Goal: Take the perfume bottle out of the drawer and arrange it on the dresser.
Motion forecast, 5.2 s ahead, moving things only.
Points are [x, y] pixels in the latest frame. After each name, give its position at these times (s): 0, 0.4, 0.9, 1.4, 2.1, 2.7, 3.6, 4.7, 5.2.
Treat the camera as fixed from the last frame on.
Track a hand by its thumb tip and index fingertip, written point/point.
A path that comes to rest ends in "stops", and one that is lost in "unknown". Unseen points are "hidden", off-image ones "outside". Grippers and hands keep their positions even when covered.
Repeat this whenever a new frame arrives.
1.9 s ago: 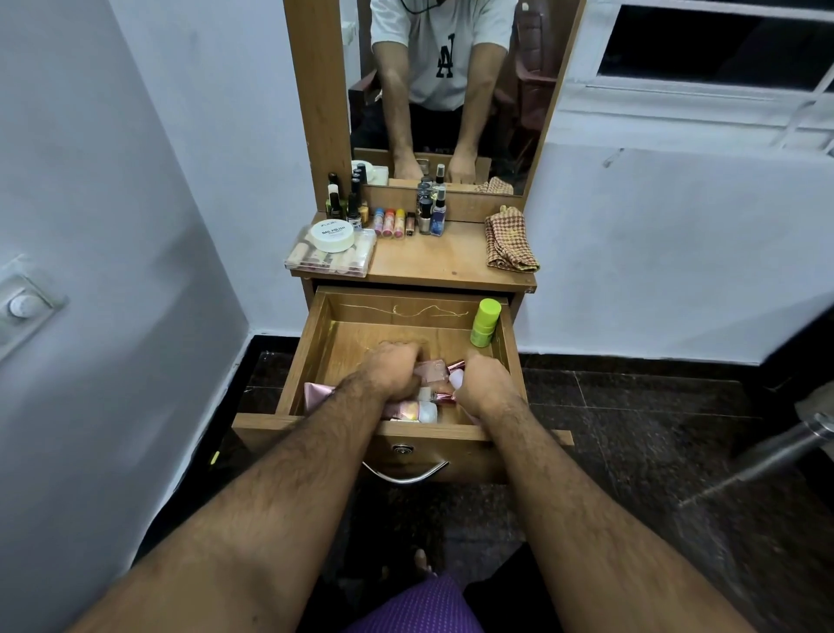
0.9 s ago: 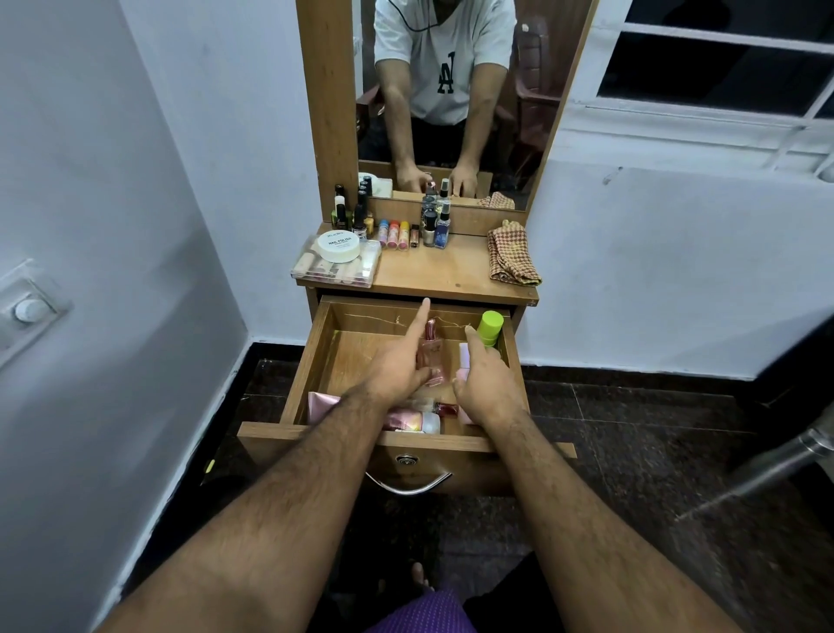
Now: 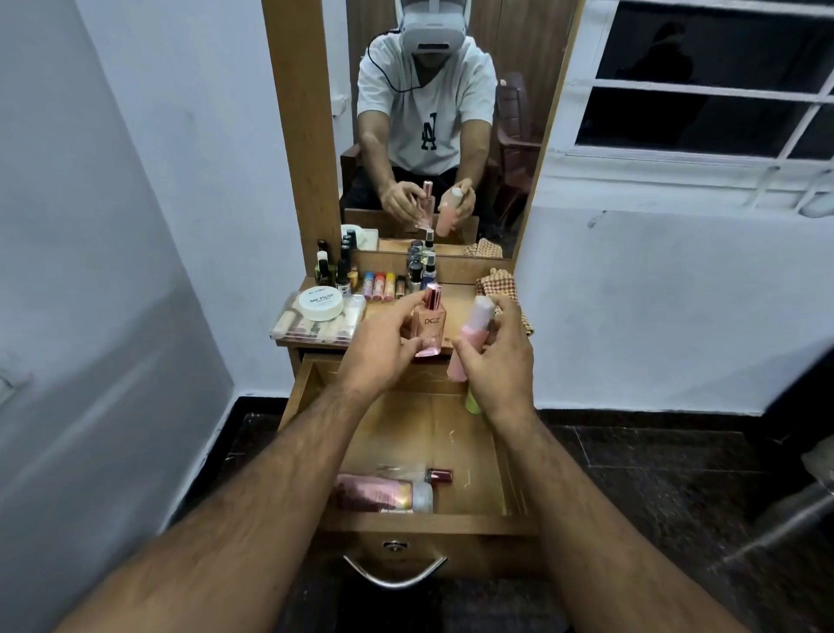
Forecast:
pink glass perfume bottle: [430, 322] [434, 275] [424, 273] [424, 279] [433, 283] [441, 263] stops
pink bottle with white cap: [470, 339] [474, 271] [466, 259] stops
clear perfume bottle with metallic pink cap: [417, 475] [417, 475] [417, 475] [417, 475] [417, 475] [417, 475] [417, 475] [418, 464] [413, 452]
left hand: [426, 340]/[420, 284] [437, 300]/[429, 280] [428, 298]/[422, 281] [426, 304]/[420, 284] [437, 307]/[434, 284] [431, 305]/[435, 286] [431, 306]/[433, 289] [410, 465]/[405, 458] [408, 470]/[407, 450]
right hand: [458, 335]/[489, 296] [463, 272]/[489, 242] [458, 259]/[481, 229] [469, 262]/[487, 218] [437, 305]/[442, 293] [444, 275]/[456, 273] [453, 276]/[461, 277] [443, 484]/[438, 466] [437, 453]/[426, 446]

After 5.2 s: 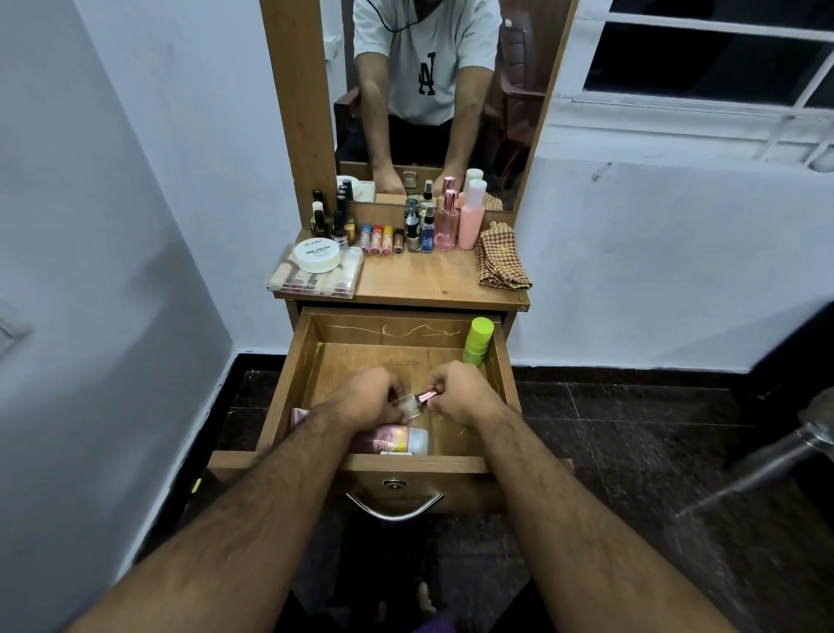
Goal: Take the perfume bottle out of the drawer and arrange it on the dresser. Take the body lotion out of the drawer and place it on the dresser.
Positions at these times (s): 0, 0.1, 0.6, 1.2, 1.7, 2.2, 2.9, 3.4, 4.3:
clear perfume bottle with metallic pink cap: [412, 403] [411, 394] [400, 352] [401, 347] [437, 248] [446, 235] [447, 233] stops
lime green bottle: [477, 341] [477, 341] [477, 335] [464, 341] [480, 240] [471, 236] stops
pink body lotion tube: [370, 439] [370, 439] [370, 439] [370, 439] [370, 439] [370, 439] [370, 439] [370, 439] [414, 355]
left hand: [407, 421]/[405, 402] [404, 407]/[405, 395] [402, 364]/[402, 349] [403, 360]/[398, 345] [440, 255]/[431, 247] [449, 241]/[440, 230] [440, 248]/[434, 236] [386, 371]/[393, 366] [346, 337]/[343, 335]
right hand: [434, 405]/[424, 398] [432, 397]/[422, 383] [458, 339]/[486, 324] [457, 349]/[471, 324] [473, 233]/[489, 212] [460, 234]/[479, 212] [474, 244]/[485, 199] [411, 390]/[410, 375] [457, 383]/[455, 344]

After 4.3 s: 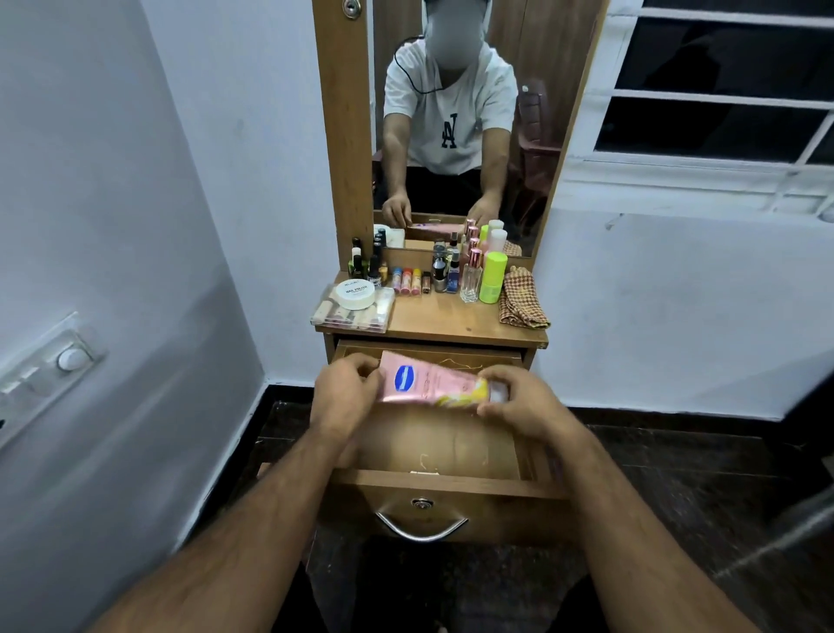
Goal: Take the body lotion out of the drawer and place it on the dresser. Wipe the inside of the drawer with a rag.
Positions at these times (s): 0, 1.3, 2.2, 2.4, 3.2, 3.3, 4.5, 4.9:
pink body lotion tube: [440, 385] [437, 302] stops
checkered rag: [523, 299] [523, 299] [523, 293] [522, 290] [519, 369] [501, 399] [479, 445] [469, 434]
left hand: [380, 367]/[376, 365] [402, 310]/[395, 297] [521, 318]/[531, 302] [519, 318]/[530, 313] [483, 344]/[508, 379] [476, 366]/[492, 379] [459, 422]/[466, 415] [402, 375]/[459, 415]
right hand: [480, 412]/[478, 376] [483, 316]/[486, 291] [541, 300]/[541, 310] [524, 311]/[546, 318] [539, 391]/[558, 378] [522, 430]/[543, 414] [494, 419]/[493, 429] [459, 428]/[467, 421]

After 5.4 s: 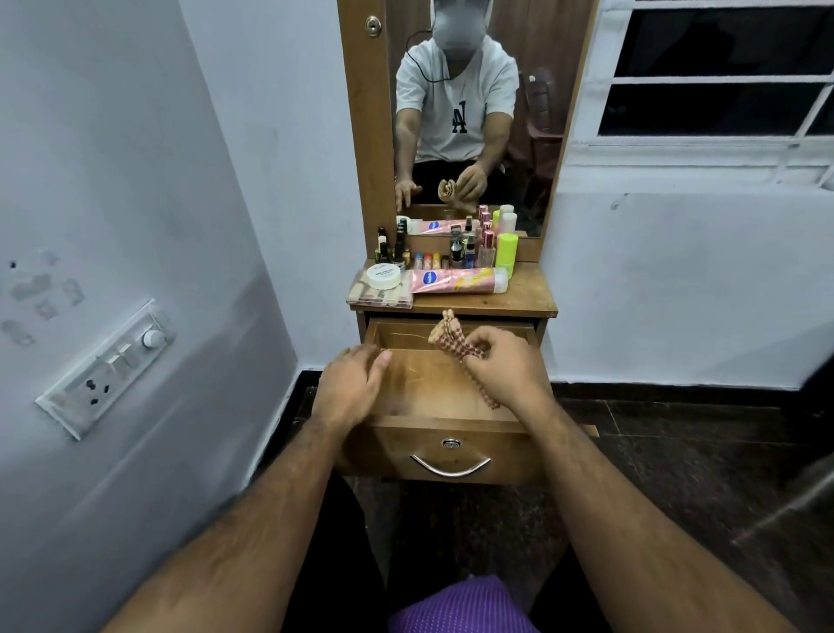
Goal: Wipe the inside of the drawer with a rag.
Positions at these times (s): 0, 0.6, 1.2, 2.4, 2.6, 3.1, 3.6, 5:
checkered rag: [461, 350] [424, 415] [442, 411] [404, 388] [401, 368] [420, 387] [427, 391] [456, 410]
left hand: [386, 350]/[376, 346] [378, 368]/[362, 349] [377, 375]/[362, 353] [388, 379]/[377, 362] stops
right hand: [465, 353]/[461, 349] [452, 415]/[441, 428] [447, 408]/[434, 407] [399, 378]/[397, 377] [404, 369]/[393, 362] [421, 389]/[411, 379] [433, 392]/[409, 379] [466, 407]/[460, 403]

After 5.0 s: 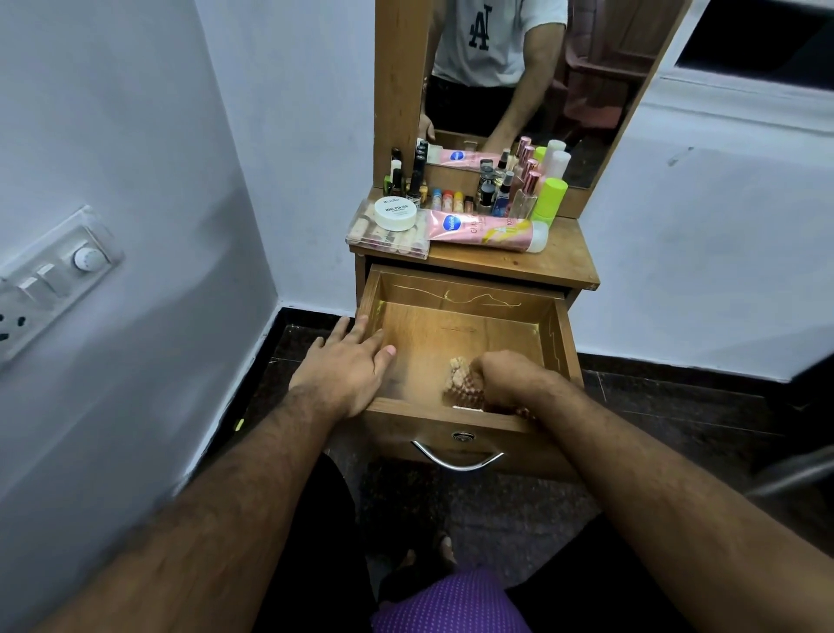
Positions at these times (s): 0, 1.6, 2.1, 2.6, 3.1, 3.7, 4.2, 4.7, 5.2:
checkered rag: [465, 385] [530, 364] [519, 399] [518, 404] [416, 388] [516, 394] [540, 391] [560, 396] [551, 362]
right hand: [478, 385]/[470, 378] [514, 373]/[515, 371] [528, 396]/[537, 401] [510, 399]/[508, 410] [401, 386]/[400, 384] [531, 391]/[523, 386] [552, 386]/[554, 375] [551, 381]/[551, 375] [546, 362]/[550, 351]

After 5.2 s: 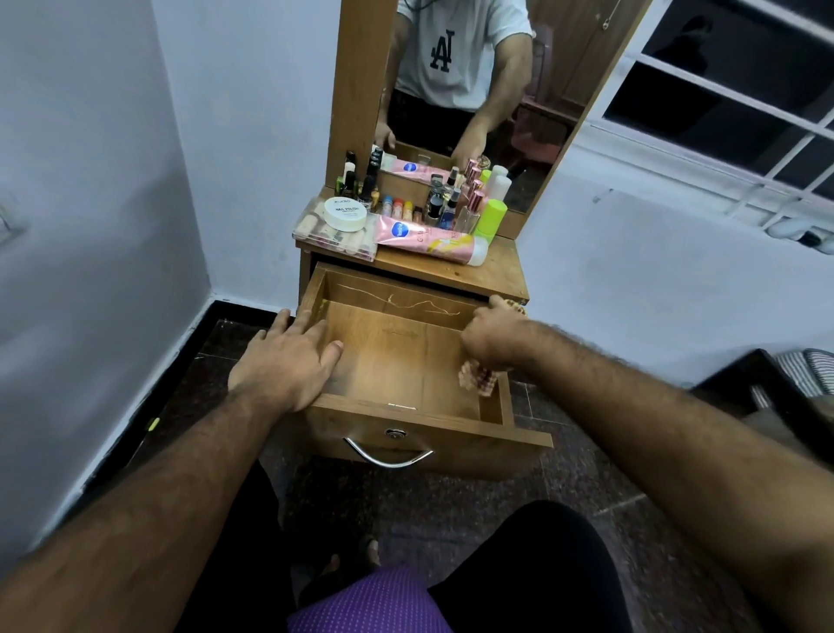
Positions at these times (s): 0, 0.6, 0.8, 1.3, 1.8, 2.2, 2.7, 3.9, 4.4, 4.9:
checkered rag: [482, 368] [487, 407] [479, 370] [482, 413] [471, 324] [472, 326] [474, 328] [463, 333] [449, 350] [449, 325]
left hand: [338, 338]/[325, 314] [422, 359]/[396, 336] [425, 363]/[395, 341] [426, 362]/[395, 342] [424, 365]/[394, 344] [423, 365]/[393, 347] [424, 366]/[393, 348] [344, 330]/[311, 301] [342, 338]/[306, 309] [345, 338]/[309, 308]
right hand: [477, 368]/[482, 357] [527, 410]/[482, 419] [500, 383]/[492, 375] [492, 408]/[492, 408] [480, 332]/[482, 323] [480, 387]/[485, 378] [477, 327]/[480, 331] [480, 326]/[484, 305] [460, 324]/[457, 328] [458, 324]/[459, 319]

